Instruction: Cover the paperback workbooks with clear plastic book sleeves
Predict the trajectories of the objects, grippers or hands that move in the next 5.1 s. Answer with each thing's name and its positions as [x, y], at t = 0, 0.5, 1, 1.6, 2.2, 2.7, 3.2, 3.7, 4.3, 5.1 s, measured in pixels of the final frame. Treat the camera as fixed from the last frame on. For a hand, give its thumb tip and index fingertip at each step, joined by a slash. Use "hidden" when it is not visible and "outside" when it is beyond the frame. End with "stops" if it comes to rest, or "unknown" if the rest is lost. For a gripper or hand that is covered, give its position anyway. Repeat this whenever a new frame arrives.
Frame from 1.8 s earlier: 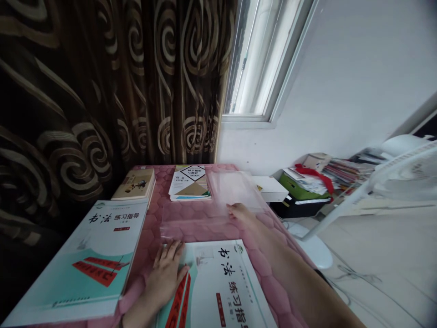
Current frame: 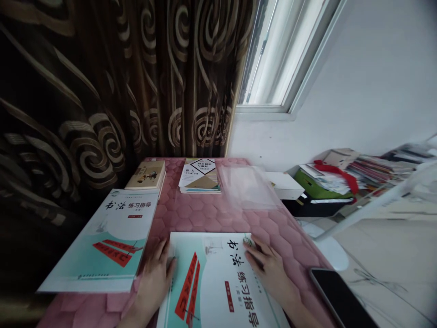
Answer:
white and teal calligraphy workbook: [217, 284] [217, 286] [217, 287] [217, 287] [217, 290] [219, 272] [217, 262] [219, 259] [220, 260] [217, 257]
clear plastic book sleeve: [204, 215] [204, 215] [204, 215] [204, 215] [204, 215] [204, 215] [208, 207] [209, 200] [205, 200] [205, 195]
left hand: [170, 258]/[170, 242] [169, 256]/[171, 243] [169, 256]/[170, 243] outside/[196, 297] [181, 291]/[182, 302] [178, 230]/[173, 226] [177, 198]/[174, 197] [177, 202]/[178, 202] [176, 213]/[178, 207] [179, 206]/[181, 207]
right hand: [248, 253]/[242, 246] [248, 252]/[240, 246] outside/[214, 307] outside/[212, 315] [229, 310]/outside [205, 239]/[200, 228] [186, 243]/[187, 227] [189, 237]/[190, 221] [185, 244]/[187, 224] [186, 242]/[185, 221]

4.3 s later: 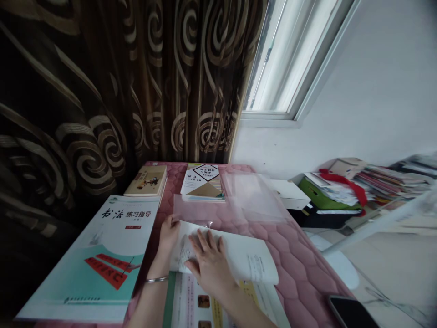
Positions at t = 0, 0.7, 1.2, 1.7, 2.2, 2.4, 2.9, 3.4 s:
white and teal calligraphy workbook: [225, 281] [222, 277] [220, 273] stops
clear plastic book sleeve: [211, 213] [211, 208] [212, 207] [212, 205] [214, 204] [214, 204] [216, 205] [218, 204]
right hand: [187, 261]/[189, 237] [187, 258]/[187, 233] [198, 242]/[196, 225] [247, 215]/[248, 209] [250, 216]/[251, 216] [250, 217]/[250, 219] [248, 223]/[249, 216] [248, 220]/[253, 222]

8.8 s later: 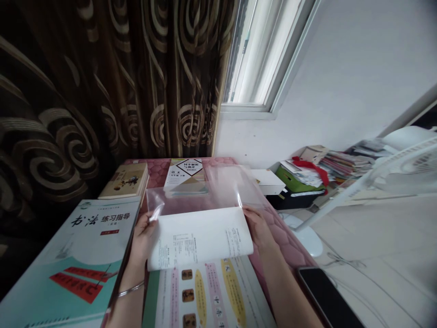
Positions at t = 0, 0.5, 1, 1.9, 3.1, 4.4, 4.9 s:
white and teal calligraphy workbook: hidden [201, 265] [201, 261] [200, 256] [200, 254] stops
clear plastic book sleeve: hidden [195, 200] [196, 198] [196, 203] [197, 207] [198, 211] [197, 213]

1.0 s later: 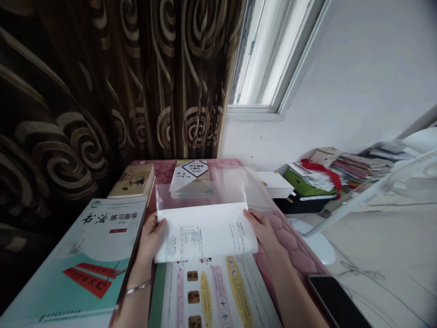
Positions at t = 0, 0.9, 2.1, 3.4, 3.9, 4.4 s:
white and teal calligraphy workbook: [206, 262] [206, 257] [206, 255] stops
clear plastic book sleeve: [201, 200] [202, 204] [203, 208] [204, 212] stops
left hand: [167, 219]/[164, 215] [167, 217]/[164, 216] [167, 217]/[164, 221] [167, 217]/[164, 224] [168, 218]/[167, 217] [167, 219]/[166, 217]

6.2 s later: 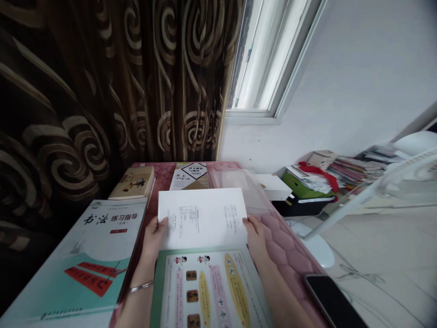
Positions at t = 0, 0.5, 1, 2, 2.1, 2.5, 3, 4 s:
left hand: [168, 218]/[167, 218] [167, 218]/[166, 218] [166, 218]/[165, 218] [168, 221]/[160, 218] [168, 222]/[159, 219] [181, 229]/[181, 218] [188, 216]/[181, 204] [183, 215]/[176, 206]

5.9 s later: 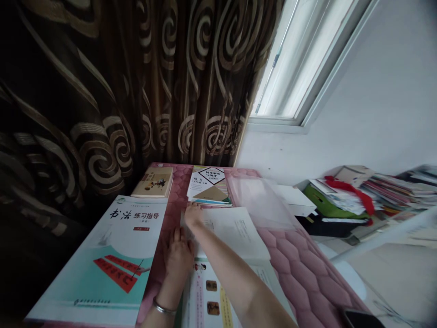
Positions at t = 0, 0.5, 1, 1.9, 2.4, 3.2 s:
right hand: [185, 209]/[189, 205] [235, 234]/[237, 225] [248, 230]/[241, 229] [248, 222]/[253, 223] [243, 206]/[247, 207] [229, 213]/[227, 211]

